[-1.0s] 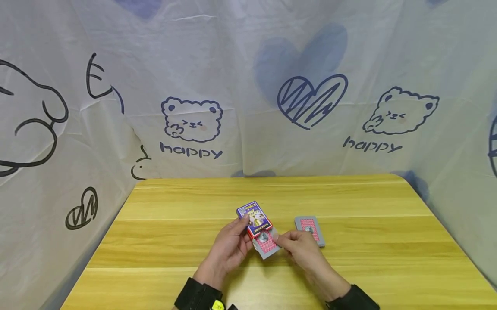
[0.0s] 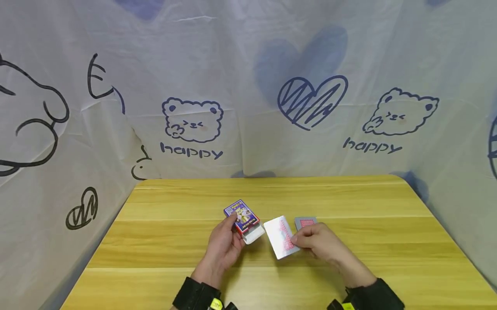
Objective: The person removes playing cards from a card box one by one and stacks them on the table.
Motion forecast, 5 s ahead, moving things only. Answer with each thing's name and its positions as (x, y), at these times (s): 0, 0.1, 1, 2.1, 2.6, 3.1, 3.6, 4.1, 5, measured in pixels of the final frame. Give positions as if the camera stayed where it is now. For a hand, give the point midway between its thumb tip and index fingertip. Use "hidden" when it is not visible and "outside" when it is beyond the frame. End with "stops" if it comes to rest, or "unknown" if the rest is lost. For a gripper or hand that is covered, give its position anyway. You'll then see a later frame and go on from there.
purple and red card box: (242, 218) (242, 218) (248, 219) (248, 220) (255, 221) (259, 221) (263, 223) (262, 222) (258, 219)
red-backed playing card: (281, 237) (291, 228) (311, 230) stops
left hand: (236, 210) (236, 210) (240, 212) (241, 212) (250, 215) (254, 216) (259, 218) (257, 216) (252, 213)
right hand: (289, 237) (298, 232) (317, 234) (317, 231) (284, 232) (273, 237) stops

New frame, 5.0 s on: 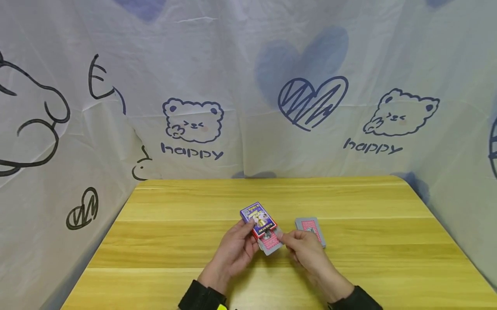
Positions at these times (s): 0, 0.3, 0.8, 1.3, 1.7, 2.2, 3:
purple and red card box: (258, 220) (255, 218) (245, 214) (245, 214) (246, 214) (247, 215) (249, 218)
red-backed playing card: (269, 240) (268, 241) (270, 241) (306, 217) (310, 227) (310, 232) (309, 232)
left hand: (252, 213) (250, 212) (241, 209) (239, 208) (241, 209) stops
right hand: (276, 235) (274, 239) (280, 240) (311, 224) (318, 231) stops

